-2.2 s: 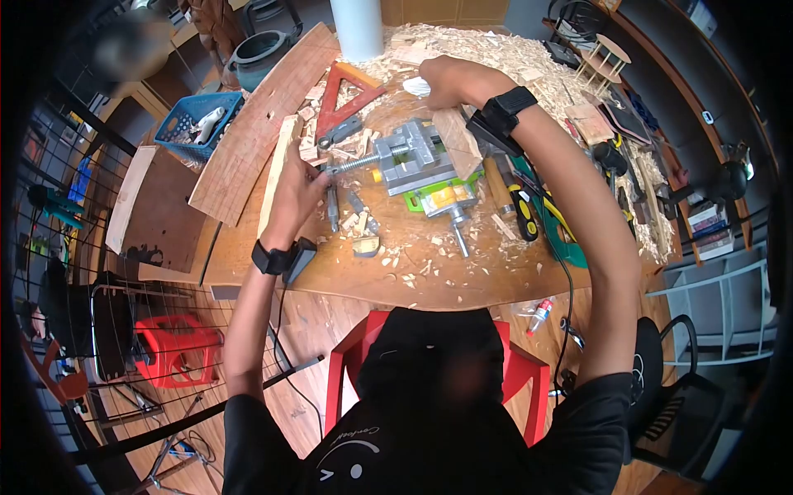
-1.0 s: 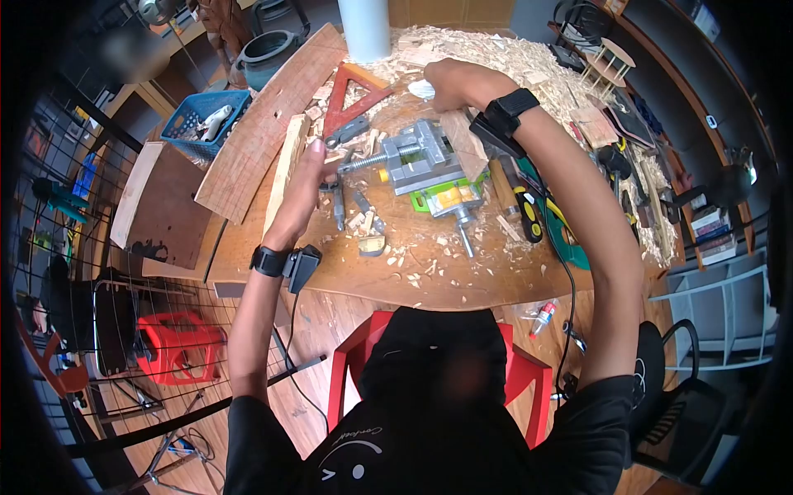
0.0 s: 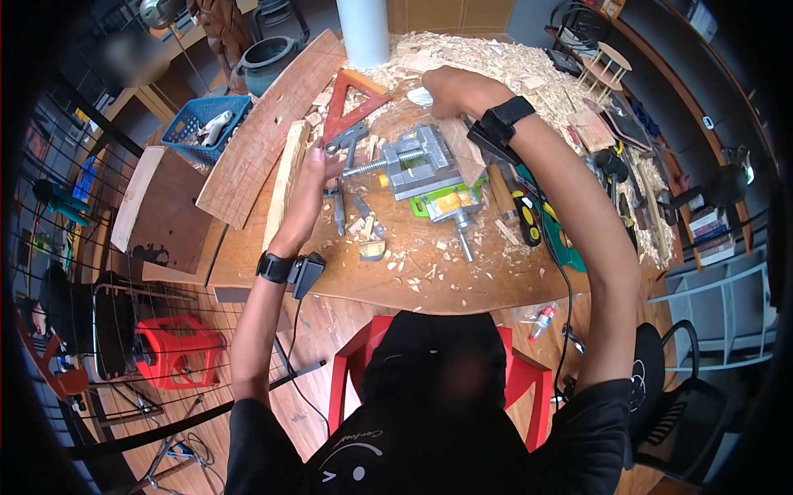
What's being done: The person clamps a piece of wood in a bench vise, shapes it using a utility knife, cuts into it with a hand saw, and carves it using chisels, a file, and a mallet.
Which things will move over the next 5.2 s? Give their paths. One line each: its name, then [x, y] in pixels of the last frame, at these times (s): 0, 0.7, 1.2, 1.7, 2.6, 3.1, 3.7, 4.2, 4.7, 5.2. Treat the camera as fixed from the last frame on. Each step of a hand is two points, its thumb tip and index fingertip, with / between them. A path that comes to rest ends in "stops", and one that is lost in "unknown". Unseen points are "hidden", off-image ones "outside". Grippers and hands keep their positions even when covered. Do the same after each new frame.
left hand: [313, 147]/[325, 138] [305, 136]/[336, 127] [314, 137]/[346, 135] [331, 130]/[317, 131] [318, 136]/[342, 149] [337, 136]/[349, 143] [342, 138]/[360, 138] [337, 135]/[352, 134] [329, 132]/[356, 125] [338, 136]/[343, 142]

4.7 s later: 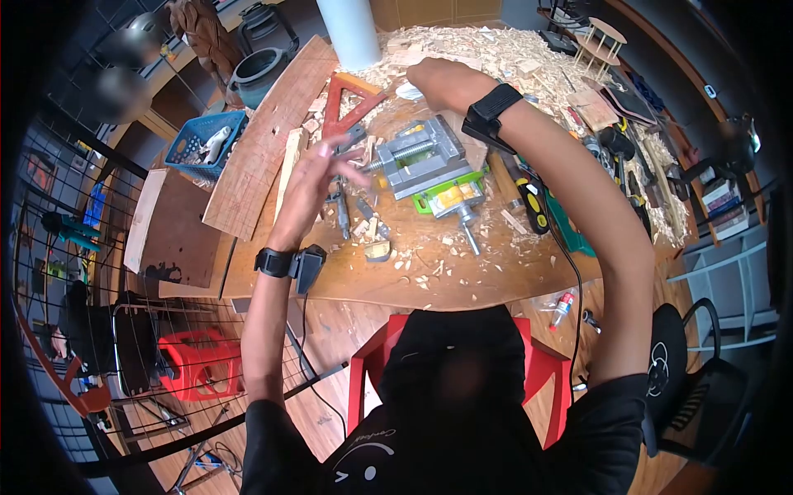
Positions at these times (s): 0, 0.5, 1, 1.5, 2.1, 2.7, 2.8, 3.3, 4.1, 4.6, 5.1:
yellow and black utility knife: hidden hidden hidden hidden hidden [565, 200] [565, 200] [565, 200] [568, 186] [482, 101] [485, 85]
white wad of tissue: [409, 92] [410, 90] [410, 89] [410, 91] [410, 91] [412, 90] [412, 91] [455, 68] [571, 181] [500, 118] [497, 112]
grey and green bench vise: [426, 167] [428, 167] [428, 167] [429, 166] [427, 166] [426, 166] [425, 167] [428, 169] [442, 162] stops
left hand: [318, 139]/[347, 129] [330, 142]/[337, 146] [363, 162]/[350, 138] [373, 197]/[375, 163] [391, 196]/[376, 161] [388, 198]/[375, 145] [386, 196]/[375, 146] [385, 193]/[377, 146] [376, 169]/[374, 115] [455, 176]/[450, 72] [473, 180]/[452, 79]
right hand: [427, 86]/[423, 85] [434, 93]/[421, 84] [432, 88]/[424, 85] [433, 94]/[422, 84] [434, 96]/[424, 85] [434, 90]/[424, 84] [431, 102]/[425, 86] [441, 82]/[463, 75] [564, 185]/[573, 175] [507, 124]/[505, 105] [498, 119]/[499, 97]

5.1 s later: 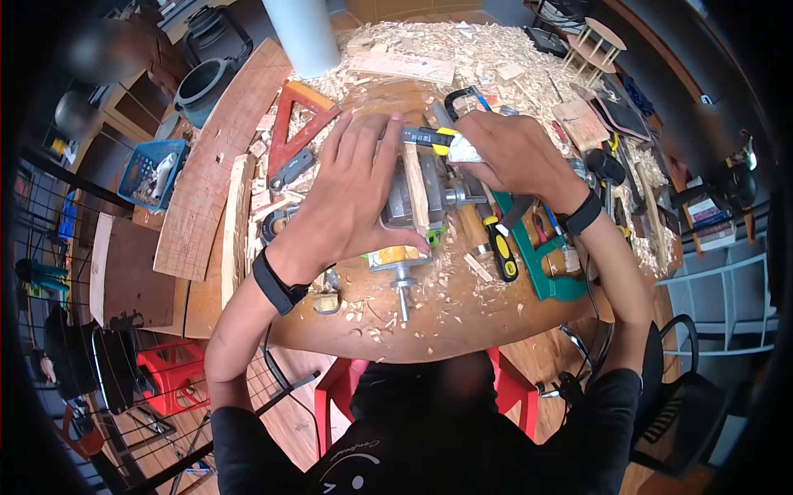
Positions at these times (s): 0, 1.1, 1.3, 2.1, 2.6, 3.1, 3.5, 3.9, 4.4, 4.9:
yellow and black utility knife: [441, 140] [446, 146] [447, 149] [450, 179] [439, 136] [442, 132] [445, 136] [446, 131] [447, 139] [448, 146]
white wad of tissue: [463, 151] [460, 156] [461, 158] [468, 189] [455, 139] [455, 133] [456, 135] [455, 129] [456, 139] [461, 148]
left hand: [424, 247]/[402, 117] [424, 247]/[405, 125] [426, 247]/[404, 125] [424, 252]/[411, 139] [421, 248]/[388, 116] [416, 245]/[380, 114] [418, 243]/[385, 114] [417, 243]/[387, 108] [419, 245]/[390, 124] [422, 250]/[393, 129]
right hand: [464, 160]/[467, 132] [449, 169]/[456, 128] [450, 169]/[458, 133] [454, 198]/[472, 170] [448, 152]/[460, 121] [458, 143]/[452, 109] [465, 144]/[459, 117] [462, 140]/[453, 112] [451, 152]/[458, 120] [447, 162]/[467, 130]

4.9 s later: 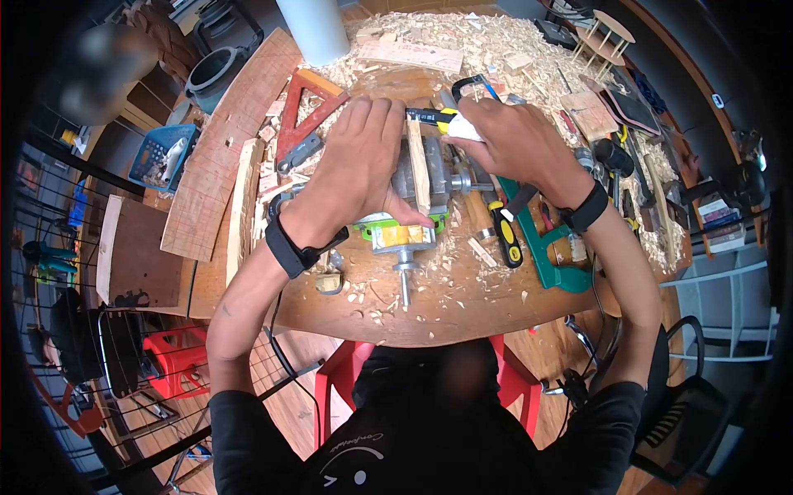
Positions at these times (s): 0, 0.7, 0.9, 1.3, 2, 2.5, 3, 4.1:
left hand: [423, 228]/[395, 108] [421, 226]/[398, 99] [423, 226]/[396, 101] [423, 226]/[393, 106] [422, 233]/[400, 106] [421, 235]/[398, 108] [425, 231]/[391, 106] [399, 219]/[364, 85]
right hand: [449, 142]/[470, 112] [449, 135]/[461, 103] [450, 135]/[454, 102] [442, 140]/[451, 103] [429, 176]/[458, 111] [425, 174]/[460, 116] [427, 172]/[463, 116] [429, 166]/[446, 103]

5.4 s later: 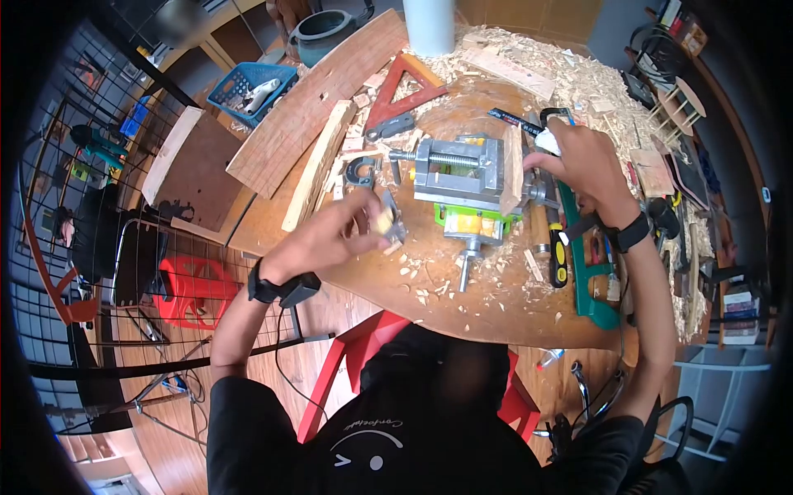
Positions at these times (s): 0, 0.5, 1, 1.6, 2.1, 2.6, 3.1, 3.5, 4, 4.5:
yellow and black utility knife: [533, 129] [534, 130] [536, 132] [538, 133] [539, 131] [541, 132] [548, 91] [525, 91] [534, 88] [535, 87]
folded piece of sandpaper: [389, 224] [460, 99] [486, 112] [501, 116] [505, 119] [489, 112] [493, 93] [496, 97] stops
white wad of tissue: [548, 142] [548, 141] [547, 141] [546, 141] [549, 139] [553, 138] [567, 101] [546, 97] [552, 93] [556, 97]
left hand: [387, 251]/[378, 221] [460, 119]/[451, 96] [483, 138]/[486, 116] [507, 139]/[510, 114] [497, 121]/[505, 113] [485, 125]/[498, 105] [495, 117]/[508, 97] [497, 113]/[512, 97] [499, 102]/[507, 99] [490, 74]/[499, 101]
right hand: [521, 165]/[558, 139] [523, 166]/[558, 138] [521, 165]/[557, 138] [522, 166]/[556, 137] [527, 156]/[561, 133] [534, 153]/[567, 136] [542, 112]/[563, 105] [509, 111]/[518, 102] [519, 105]/[532, 105] [513, 102]/[526, 98]

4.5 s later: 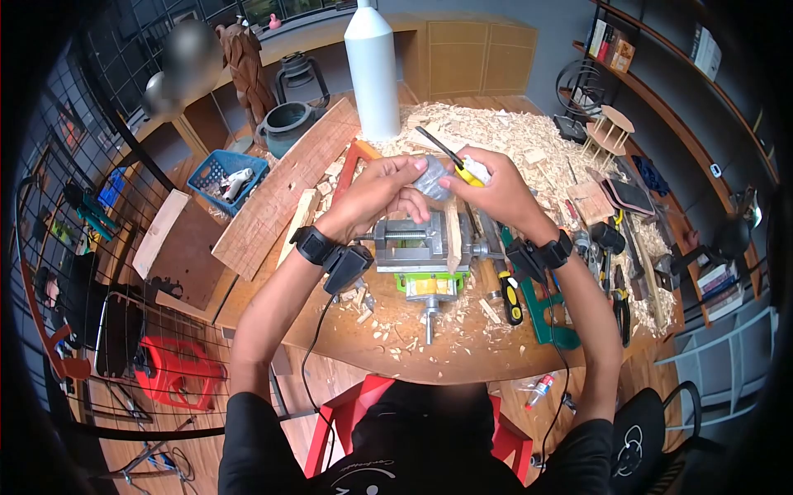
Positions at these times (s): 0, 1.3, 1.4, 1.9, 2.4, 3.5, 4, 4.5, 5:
yellow and black utility knife: [458, 166] [467, 164] [482, 164] [461, 161] [463, 159] [453, 158] [447, 163] [419, 176] [441, 192]
folded piece of sandpaper: [432, 179] [426, 172] [424, 171] [432, 174] [430, 175] [434, 180] [420, 177] [411, 200] [424, 205]
white wad of tissue: [476, 170] [482, 170] [496, 170] [474, 163] [477, 162] [465, 166] [461, 168] [438, 180] [457, 193]
left hand: [423, 162]/[433, 182] [426, 176]/[427, 173] [422, 178]/[426, 176] [442, 185]/[448, 174] [436, 183]/[442, 179] [433, 164]/[446, 159] [423, 175]/[433, 168] [409, 193]/[415, 192] [421, 211]/[430, 211]
right hand: [442, 182]/[453, 176] [465, 178]/[473, 166] [472, 179]/[487, 169] [443, 174]/[455, 171] [444, 171]/[461, 164] [449, 176]/[456, 174] [436, 172]/[445, 179] [420, 196]/[431, 185] [430, 208]/[446, 199]

